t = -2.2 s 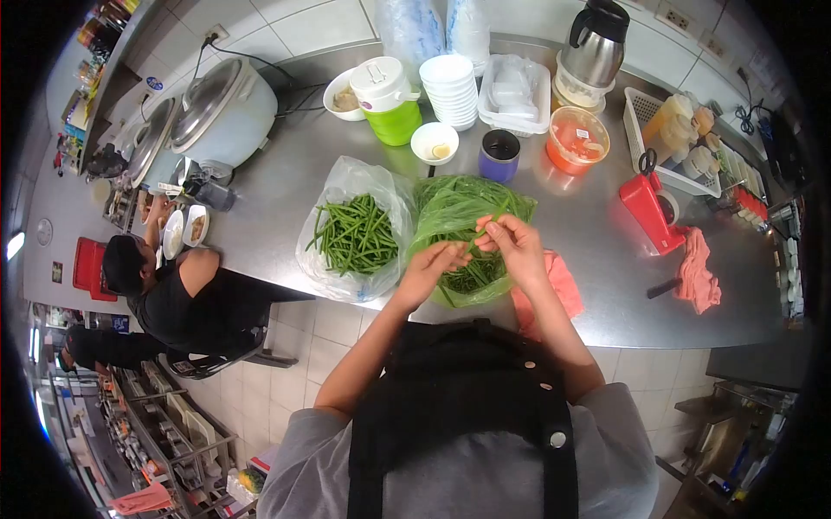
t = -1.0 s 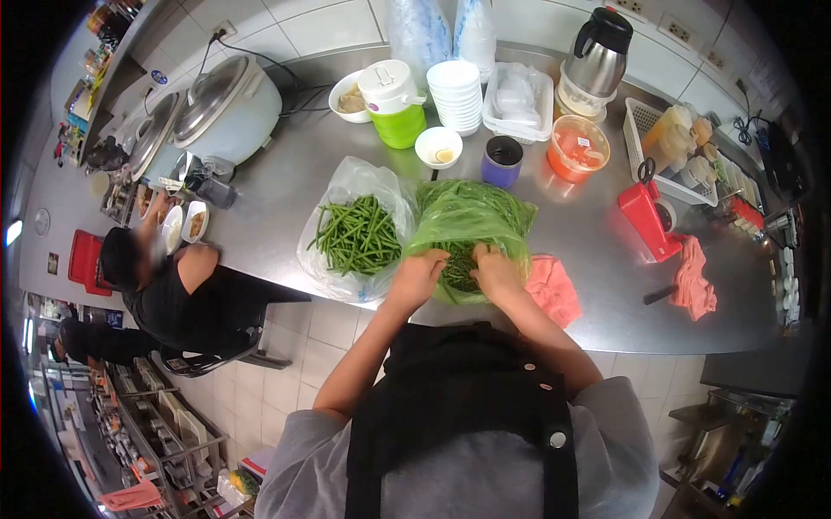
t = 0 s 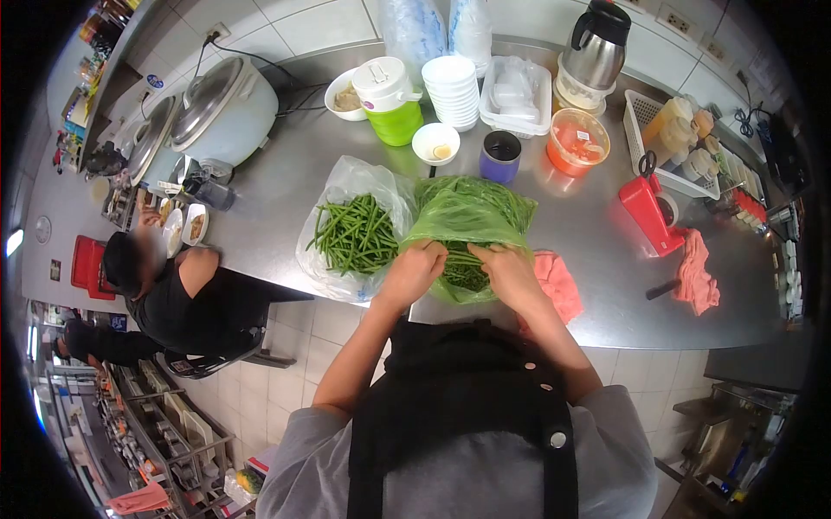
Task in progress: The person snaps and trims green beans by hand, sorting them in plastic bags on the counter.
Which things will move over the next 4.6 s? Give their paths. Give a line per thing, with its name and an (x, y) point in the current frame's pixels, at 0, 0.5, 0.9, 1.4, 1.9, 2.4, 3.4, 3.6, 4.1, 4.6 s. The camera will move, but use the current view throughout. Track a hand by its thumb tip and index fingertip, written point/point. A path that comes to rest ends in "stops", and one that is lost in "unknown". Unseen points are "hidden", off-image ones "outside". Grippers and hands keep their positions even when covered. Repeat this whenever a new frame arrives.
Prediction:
small bunch of green beans: (462, 258) (462, 263) (465, 259) (465, 254) (469, 252) (490, 237) (485, 233) (486, 232) (485, 239) hidden
left hand: (441, 260)/(443, 251) (438, 252)/(439, 247) (444, 262)/(444, 253) (435, 247)/(438, 247) (450, 257)/(448, 255) (460, 255)/(467, 251) (450, 244)/(459, 246) (458, 249)/(461, 252) (461, 254)/(462, 256) (466, 266)/(461, 250)
right hand: (486, 268)/(474, 246) (491, 269)/(479, 252) (494, 264)/(484, 247) (498, 257)/(486, 247) (500, 256)/(488, 243) (485, 243)/(478, 240) (478, 237)/(473, 230) (476, 238)/(475, 230) (483, 236)/(478, 232) (376, 228)/(382, 216)

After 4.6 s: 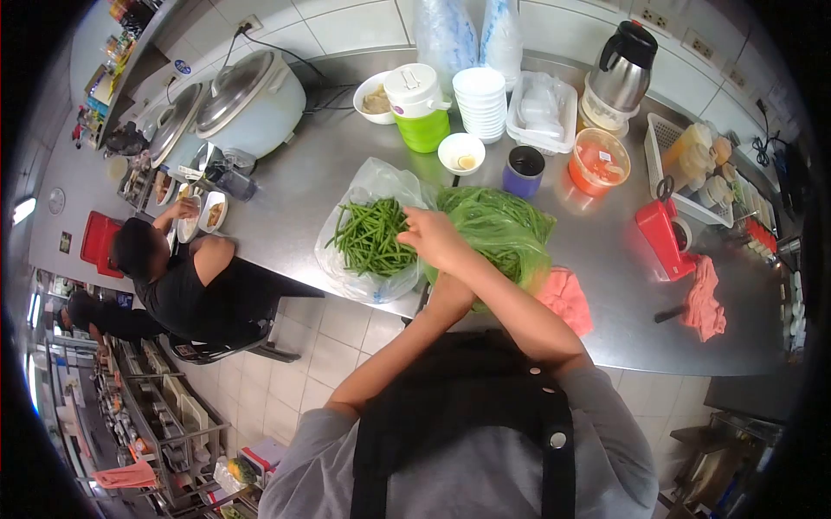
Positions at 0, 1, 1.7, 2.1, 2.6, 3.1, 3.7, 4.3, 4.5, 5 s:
green bean: hidden hidden hidden hidden hidden hidden (485, 258) (477, 257) (495, 250) (501, 250)
left hand: (483, 277)/(479, 260) (475, 273)/(475, 268) (482, 270)/(486, 272) (475, 275)/(475, 265) (478, 268)/(481, 264) (454, 268)/(457, 256) (452, 260)/(467, 245) (465, 256)/(463, 252) (476, 263)/(484, 261) (479, 271)/(482, 275)
right hand: (398, 232)/(405, 221) (508, 266)/(507, 261) (501, 253)/(491, 248) (502, 253)/(496, 250) (490, 265)/(485, 258) (445, 241)/(439, 235) (500, 269)/(500, 260) (486, 264)/(483, 258) (504, 239)/(499, 236) (512, 236)/(507, 237)

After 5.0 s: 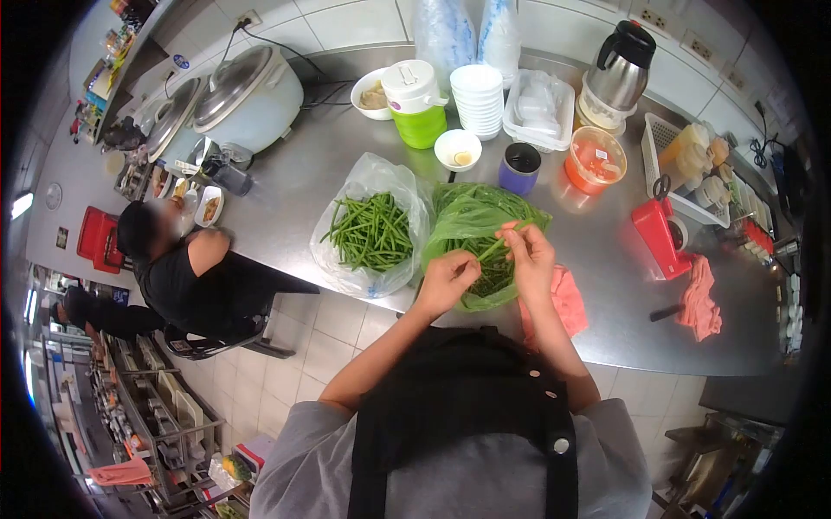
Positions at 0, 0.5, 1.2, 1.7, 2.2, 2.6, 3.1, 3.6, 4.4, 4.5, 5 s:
green bean: (496, 245) (462, 217) hidden hidden hidden hidden hidden hidden hidden hidden hidden
left hand: (474, 266)/(477, 270) (470, 275)/(476, 268) (448, 251)/(459, 240) (467, 261)/(464, 257) (462, 258)/(462, 256) (471, 260)/(477, 266) (463, 262)/(461, 261) (440, 234)/(444, 223) (457, 252)/(459, 243) (456, 251)/(454, 246) (452, 258)/(455, 251)
right hand: (507, 232)/(502, 232) (459, 224)/(457, 209) (487, 269)/(486, 262) (499, 260)/(498, 252) (486, 262)/(487, 256) (491, 244)/(488, 245) (425, 230)/(413, 218) (473, 250)/(470, 240) (512, 269)/(512, 263) (508, 270)/(508, 264) (481, 262)/(487, 258)

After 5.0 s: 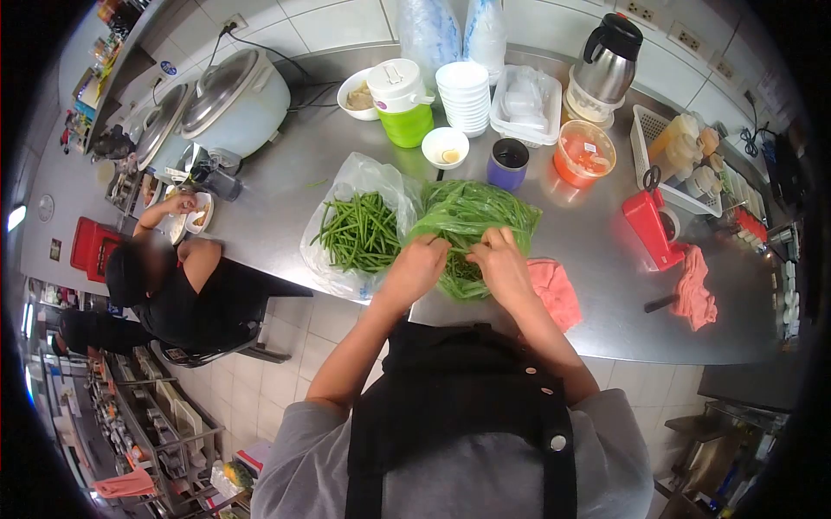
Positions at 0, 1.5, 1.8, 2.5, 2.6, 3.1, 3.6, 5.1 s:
green bean: hidden hidden hidden hidden (468, 246) (481, 231) (477, 258) hidden
left hand: (442, 255)/(444, 249) (445, 253)/(444, 236) (424, 245)/(433, 224) (456, 246)/(459, 238) (454, 245)/(456, 237) (464, 251)/(474, 253) (460, 255)/(461, 251) (449, 239)/(456, 241)
right hand: (471, 259)/(478, 255) (412, 235)/(400, 227) (491, 227)/(484, 223) (478, 247)/(478, 240) (478, 245)/(480, 239) (496, 221)/(492, 216) (470, 251)/(466, 239) (479, 245)/(473, 247)

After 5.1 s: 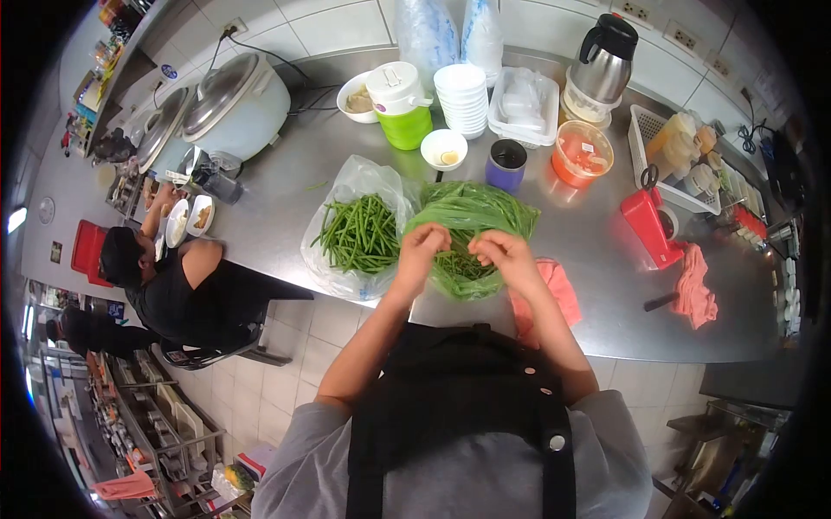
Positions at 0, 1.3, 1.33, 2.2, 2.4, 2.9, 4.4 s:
left hand: (448, 239)/(455, 241) (432, 247)/(434, 244) (432, 243)/(434, 238) (444, 246)/(448, 239) (445, 253)/(442, 250) (432, 240)/(445, 242) (431, 260)/(440, 244)
right hand: (478, 244)/(472, 247) (467, 260)/(461, 256) (469, 256)/(465, 251) (483, 255)/(481, 248) (477, 259)/(475, 250) (463, 257)/(459, 254) (443, 249)/(448, 245)

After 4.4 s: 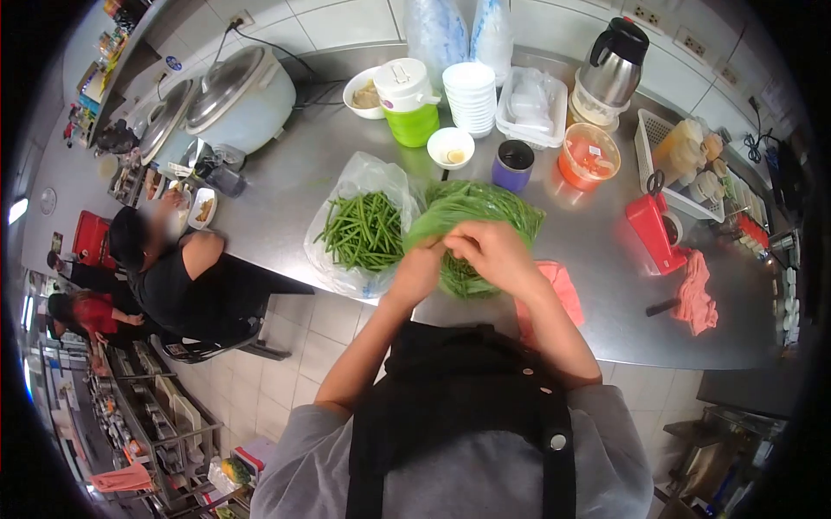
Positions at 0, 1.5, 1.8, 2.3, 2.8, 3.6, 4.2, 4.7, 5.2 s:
green bean: hidden (489, 234) (489, 237) (405, 227) hidden hidden hidden hidden hidden
green bean: hidden (474, 310) (474, 310) (469, 307) (466, 306) (479, 251) hidden hidden hidden
left hand: (436, 260)/(445, 244) (463, 245)/(476, 245) (468, 254)/(475, 256) (461, 256)/(462, 248) (459, 276)/(466, 271) (465, 266)/(466, 264) (486, 299)/(493, 294) (447, 251)/(454, 235) (460, 249)/(463, 239)
right hand: (450, 249)/(454, 246) (510, 221)/(501, 217) (511, 222)/(504, 218) (436, 236)/(432, 217) (470, 314)/(479, 309) (485, 250)/(482, 248) (426, 225)/(425, 208) (478, 250)/(480, 243) (472, 259)/(474, 252)

